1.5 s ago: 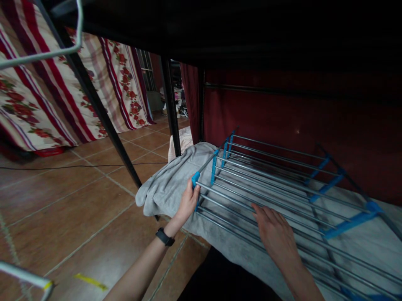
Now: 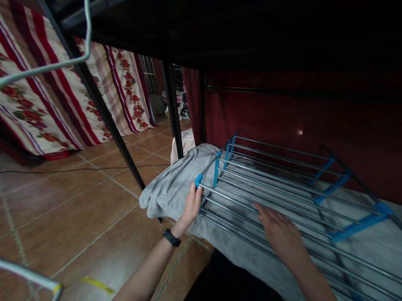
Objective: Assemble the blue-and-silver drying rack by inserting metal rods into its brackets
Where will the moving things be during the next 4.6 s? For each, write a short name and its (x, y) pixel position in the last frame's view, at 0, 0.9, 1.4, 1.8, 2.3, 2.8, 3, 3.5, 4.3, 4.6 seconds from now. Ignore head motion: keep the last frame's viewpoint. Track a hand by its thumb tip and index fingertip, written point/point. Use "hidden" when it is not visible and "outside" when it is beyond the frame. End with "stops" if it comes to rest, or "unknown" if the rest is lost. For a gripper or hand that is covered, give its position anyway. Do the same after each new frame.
blue-and-silver drying rack: (277, 196) (276, 194) (277, 195) (278, 197) (278, 194) (278, 192) (278, 193) (278, 193) (276, 192) (271, 189)
left hand: (200, 188)/(203, 185) (201, 188)/(202, 186) (202, 188)/(201, 188) (194, 199)/(193, 188) (203, 210)/(202, 202) (202, 206)/(202, 207) stops
right hand: (261, 217)/(255, 205) (260, 216)/(254, 209) (261, 215)/(255, 211) (252, 252)/(242, 236) (248, 233)/(241, 225) (248, 233)/(242, 224) (248, 233)/(241, 225) (248, 234)/(241, 225) (240, 228)/(240, 230) (240, 228)/(237, 219)

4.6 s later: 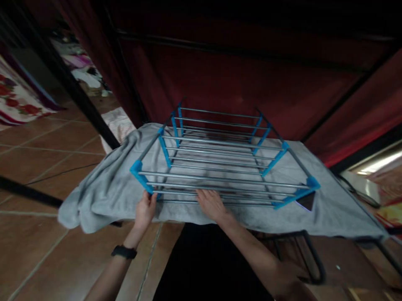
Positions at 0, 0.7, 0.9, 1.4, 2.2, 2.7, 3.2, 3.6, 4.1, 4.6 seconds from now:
left hand: (157, 194)/(155, 195) (159, 203)/(158, 201) (159, 203)/(158, 201) (160, 202)/(158, 202) (161, 199)/(157, 200) (159, 196)/(157, 196) (158, 192)/(156, 194) stops
right hand: (198, 200)/(195, 193) (205, 204)/(202, 200) (204, 205)/(202, 201) (204, 205)/(201, 202) (215, 210)/(208, 204) (280, 208)/(278, 205) (275, 205)/(273, 207) stops

